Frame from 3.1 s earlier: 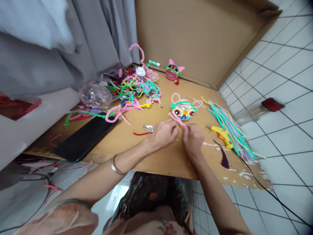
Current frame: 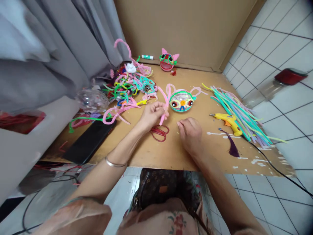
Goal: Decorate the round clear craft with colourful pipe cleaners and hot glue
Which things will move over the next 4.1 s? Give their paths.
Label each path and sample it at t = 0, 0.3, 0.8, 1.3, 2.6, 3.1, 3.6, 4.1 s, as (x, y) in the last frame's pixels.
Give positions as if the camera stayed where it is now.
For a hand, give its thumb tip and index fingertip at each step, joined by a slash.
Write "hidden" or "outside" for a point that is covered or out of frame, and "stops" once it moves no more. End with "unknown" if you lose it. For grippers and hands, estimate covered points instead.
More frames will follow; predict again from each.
folded pink pipe cleaner: (166, 106) (152, 95) (144, 91) (143, 91) (165, 114) (166, 116) (166, 114) (158, 103)
red-handled scissors: (156, 132) (156, 132) (161, 123) (168, 115) (174, 116) (174, 119) (174, 121) (177, 130)
short red pipe cleaner piece: (140, 132) (140, 132) (140, 132) (158, 130) hidden hidden hidden (154, 119)
left hand: (171, 109)/(165, 110) (157, 94)/(153, 98) (150, 89)/(147, 95) (149, 89)/(146, 95) (170, 113)/(169, 114) (171, 116)/(170, 115) (172, 115)/(170, 116) (163, 103)/(160, 104)
right hand: (178, 125)/(175, 126) (158, 134)/(156, 131) (163, 127)/(157, 123) (175, 117)/(171, 111) (175, 120)/(175, 113) (174, 120)/(173, 115) (174, 120)/(173, 121) (179, 131)/(176, 126)

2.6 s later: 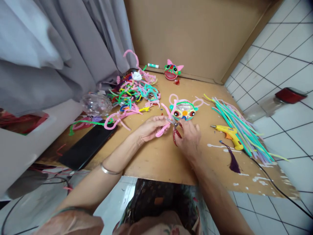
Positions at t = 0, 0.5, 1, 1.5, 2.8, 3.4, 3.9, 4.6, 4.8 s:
folded pink pipe cleaner: (167, 124) (167, 126) (167, 124) (160, 112) (164, 118) (159, 116) (159, 116) (159, 117) (161, 115)
red-handled scissors: (176, 126) (175, 129) (175, 130) (177, 140) (167, 155) stops
left hand: (172, 123)/(170, 124) (173, 126)/(171, 125) (173, 126)/(171, 126) (166, 112)/(163, 113) (166, 120)/(168, 117) (164, 108)/(160, 117) (160, 104)/(159, 111) (153, 99)/(153, 104) (152, 99)/(152, 103)
right hand: (176, 130)/(176, 122) (174, 130)/(174, 124) (175, 130)/(174, 130) (179, 142)/(176, 136) (165, 125)/(162, 132) (164, 125)/(161, 128) (164, 124)/(163, 130) (166, 124)/(164, 130) (169, 122)/(168, 128)

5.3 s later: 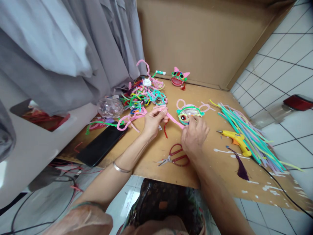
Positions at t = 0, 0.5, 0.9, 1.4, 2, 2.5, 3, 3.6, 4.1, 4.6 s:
folded pink pipe cleaner: (173, 120) (177, 120) (172, 122) (166, 126) (169, 126) (172, 131) (174, 133) (171, 133) (172, 131) (174, 129)
red-handled scissors: (174, 157) (174, 157) (174, 157) (171, 158) (178, 127) (179, 126) (180, 128) (179, 128) (174, 132) (169, 136)
left hand: (170, 110)/(167, 110) (178, 119)/(178, 116) (173, 114)/(170, 115) (169, 111)/(167, 111) (172, 114)/(170, 115) (177, 120)/(174, 121) (179, 121)/(175, 122) (178, 122)/(175, 122) (176, 119)/(173, 117) (174, 118)/(171, 116)

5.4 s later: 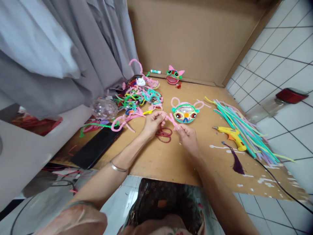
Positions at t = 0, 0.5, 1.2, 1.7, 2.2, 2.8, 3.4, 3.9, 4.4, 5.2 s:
folded pink pipe cleaner: (173, 122) (174, 128) (175, 126) (172, 134) (173, 136) (172, 134) (166, 123) (166, 120) (167, 123) (179, 112)
left hand: (167, 114)/(166, 118) (174, 120)/(172, 123) (174, 120)/(175, 121) (173, 121)/(174, 115) (174, 123)/(174, 119) (171, 118)/(167, 121) (159, 109)/(155, 112) (149, 105)/(148, 111) (154, 109)/(152, 113) (164, 100)/(162, 105)
right hand: (175, 126)/(173, 132) (172, 129)/(172, 133) (173, 131)/(173, 134) (168, 133)/(166, 138) (168, 136)/(165, 141) (168, 134)/(165, 138) (172, 129)/(172, 137) (185, 126)/(185, 135) (178, 124)/(174, 140) (192, 117)/(193, 128)

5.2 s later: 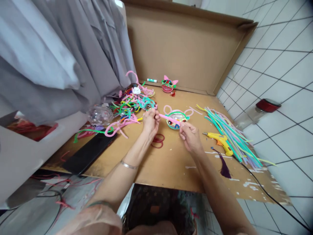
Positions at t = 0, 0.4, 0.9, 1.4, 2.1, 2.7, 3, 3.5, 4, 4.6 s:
folded pink pipe cleaner: (170, 119) (170, 124) (172, 127) (176, 130) (177, 134) (176, 137) (176, 137) (171, 132) (165, 127) (162, 125)
left hand: (156, 107)/(154, 113) (159, 110)/(157, 118) (168, 115)/(165, 122) (178, 126)/(177, 126) (176, 123)/(177, 126) (175, 122)/(177, 125) (173, 121)/(175, 125) (167, 114)/(167, 123) (161, 109)/(161, 118) (157, 106)/(157, 116)
right hand: (181, 124)/(182, 134) (181, 129)/(179, 132) (174, 131)/(172, 137) (176, 131)/(172, 137) (176, 130)/(173, 137) (175, 132)/(174, 140) (174, 133)/(175, 141) (170, 137)/(172, 145) (168, 138)/(169, 142) (168, 137)/(168, 142)

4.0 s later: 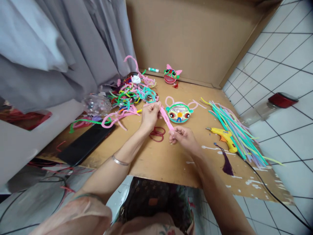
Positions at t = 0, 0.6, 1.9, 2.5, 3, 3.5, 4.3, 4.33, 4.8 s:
folded pink pipe cleaner: (166, 120) (164, 118) (174, 114) (173, 114) (177, 115) (177, 118) (178, 124) (179, 124) (181, 123)
left hand: (163, 100)/(162, 110) (158, 97)/(158, 108) (165, 104)/(160, 108) (163, 102)/(156, 109) (163, 107)/(164, 109) (165, 103)/(162, 109) (180, 117)/(175, 125) (180, 117)/(175, 125) (173, 111)/(173, 113)
right hand: (169, 132)/(170, 137) (169, 131)/(169, 137) (188, 119)/(190, 128) (190, 120)/(190, 127) (194, 120)/(194, 127) (195, 118)/(196, 123) (179, 126)/(178, 125) (179, 127)/(178, 125) (184, 124)/(181, 125)

